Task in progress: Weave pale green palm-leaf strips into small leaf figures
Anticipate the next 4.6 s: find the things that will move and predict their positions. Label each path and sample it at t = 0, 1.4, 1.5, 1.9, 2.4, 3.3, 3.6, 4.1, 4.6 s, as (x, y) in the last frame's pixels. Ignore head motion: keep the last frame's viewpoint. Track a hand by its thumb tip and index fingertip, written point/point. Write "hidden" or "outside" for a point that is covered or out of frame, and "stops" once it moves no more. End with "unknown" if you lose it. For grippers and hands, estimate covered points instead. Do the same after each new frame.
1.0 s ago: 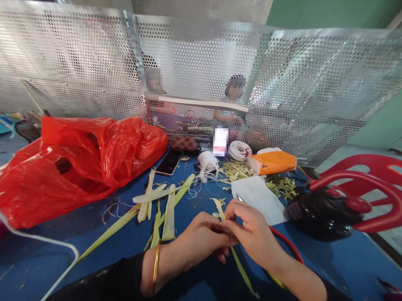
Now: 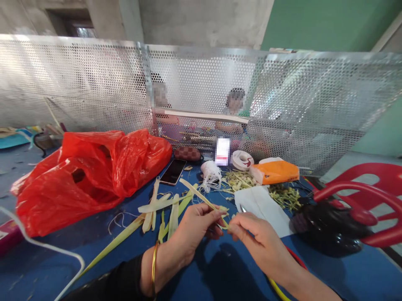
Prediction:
pale green woven palm-leaf strips: (221, 217) (225, 222) (226, 221) (224, 217) (217, 211) (230, 231) (229, 232) (232, 244) (223, 225)
left hand: (225, 208)/(223, 215) (228, 220)/(231, 227) (227, 218)/(231, 226) (224, 214)/(227, 218) (222, 208)/(221, 213) (235, 228)/(236, 235) (233, 230)/(235, 237) (240, 253)/(238, 265) (223, 226)/(224, 236)
right hand: (232, 221)/(236, 239) (231, 221)/(231, 234) (232, 221)/(231, 232) (230, 216)/(228, 219) (228, 219)/(233, 244) (230, 218)/(234, 225) (230, 214)/(236, 226) (226, 225)/(226, 229) (233, 235)/(222, 236)

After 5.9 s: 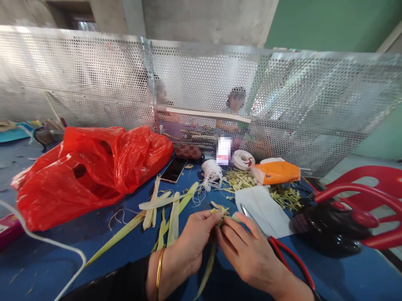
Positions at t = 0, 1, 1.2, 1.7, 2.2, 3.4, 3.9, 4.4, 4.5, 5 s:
pale green woven palm-leaf strips: (222, 215) (225, 212) (222, 211) (222, 216) (228, 221) (226, 218) (228, 220) (229, 220) stops
left hand: (229, 212)/(227, 222) (229, 214)/(231, 219) (225, 209)/(225, 216) (226, 213)/(226, 220) (232, 226)/(233, 233) (234, 223)/(233, 230) (233, 222)/(234, 223) (234, 222)/(228, 222) stops
right hand: (226, 245)/(215, 231) (233, 214)/(231, 223) (234, 217)/(229, 220) (234, 229)/(222, 227) (236, 222)/(231, 224) (232, 220)/(232, 224) (244, 229)/(234, 224) (246, 212)/(244, 216) (250, 207)/(246, 212) (240, 222)/(252, 239)

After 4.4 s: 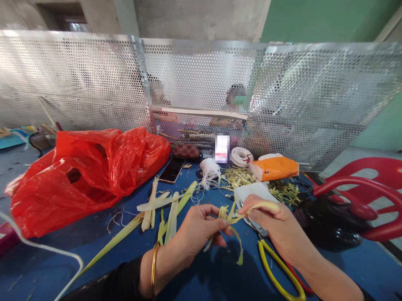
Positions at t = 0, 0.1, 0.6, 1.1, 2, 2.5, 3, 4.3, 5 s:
pale green woven palm-leaf strips: (227, 219) (228, 220) (229, 220) (231, 222) (236, 237) (246, 257) (244, 248) (231, 230) (229, 226)
left hand: (232, 221)/(227, 221) (233, 221)/(227, 223) (231, 223)/(229, 223) (232, 227)/(231, 228) (230, 236)/(236, 245) (241, 263)/(247, 274) (252, 258)/(242, 262) (240, 241)/(237, 241) (239, 232)/(232, 241)
right hand: (244, 211)/(242, 215) (248, 206)/(244, 210) (239, 221)/(251, 238) (236, 222)/(243, 241) (234, 219)/(237, 224) (239, 204)/(245, 217) (237, 202)/(242, 214) (232, 211)/(237, 223) (245, 199)/(245, 189)

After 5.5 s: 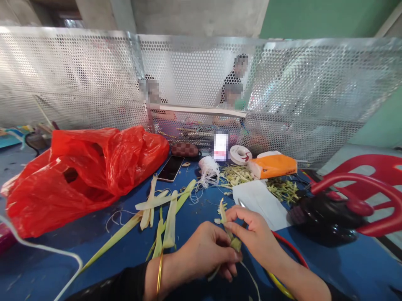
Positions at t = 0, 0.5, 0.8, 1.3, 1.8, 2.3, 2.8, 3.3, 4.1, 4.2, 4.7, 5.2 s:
pale green woven palm-leaf strips: (235, 242) (221, 212) (223, 213) (220, 210) (220, 211) (220, 212) (220, 213) (227, 226) (231, 237) (231, 237) (233, 241) (229, 232)
left hand: (243, 257)/(238, 263) (221, 206)/(224, 217) (232, 221)/(224, 227) (228, 209)/(227, 214) (225, 209)/(220, 208) (229, 217)/(223, 209) (224, 211)/(220, 209) (234, 223)/(228, 234) (235, 243)/(230, 254) (236, 246)/(229, 256) (242, 255)/(230, 267) (230, 216)/(237, 240)
right hand: (227, 222)/(230, 229) (239, 225)/(224, 223) (229, 243)/(216, 234) (233, 257)/(217, 252) (223, 265)/(213, 262) (228, 220)/(228, 227) (232, 224)/(237, 240) (229, 212)/(235, 225) (227, 224)/(231, 231) (228, 222)/(234, 230) (229, 222)/(234, 233) (232, 211)/(232, 226)

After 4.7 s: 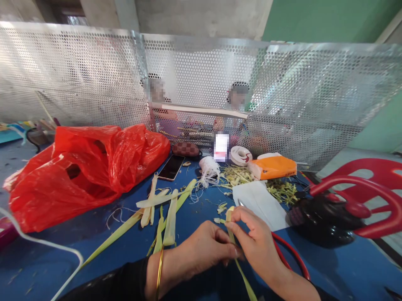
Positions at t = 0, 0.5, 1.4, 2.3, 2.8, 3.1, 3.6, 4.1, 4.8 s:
pale green woven palm-leaf strips: (233, 239) (229, 231) (231, 240) (225, 213) (227, 213) (227, 215) (227, 218) (224, 214) (225, 214)
left hand: (242, 253)/(230, 265) (230, 215)/(236, 238) (239, 248)/(239, 260) (228, 208)/(233, 221) (234, 223)/(232, 220) (233, 223)/(230, 215) (232, 222)/(229, 215) (232, 211)/(228, 213) (234, 213)/(230, 219)
right hand: (229, 221)/(234, 231) (233, 210)/(231, 225) (227, 221)/(230, 231) (246, 214)/(237, 207) (235, 236)/(222, 238) (239, 238)/(223, 243) (235, 241)/(223, 247) (232, 243)/(221, 247) (238, 219)/(239, 233)

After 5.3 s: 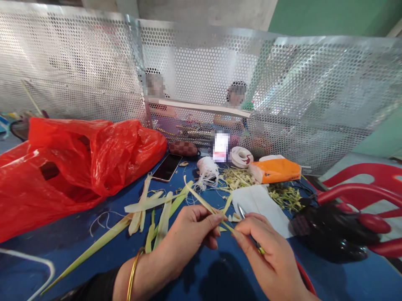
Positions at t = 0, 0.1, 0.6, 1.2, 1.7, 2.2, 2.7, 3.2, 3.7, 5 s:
pale green woven palm-leaf strips: (221, 220) (219, 214) (219, 223) (228, 237) (226, 227) (225, 231) (212, 257) (220, 279) (222, 274) outside
left hand: (227, 213)/(225, 228) (220, 205)/(222, 228) (226, 217)/(224, 232) (235, 236)/(232, 248) (232, 221)/(238, 231) (233, 229)/(234, 236) (223, 258)/(218, 247) (230, 284)/(230, 265) (223, 260)/(231, 277) outside
right hand: (241, 230)/(241, 247) (241, 226)/(242, 242) (234, 232)/(233, 246) (231, 225)/(238, 240) (227, 228)/(231, 239) (232, 229)/(231, 241) (250, 260)/(235, 247) outside (253, 264)/(235, 264) (248, 292)/outside

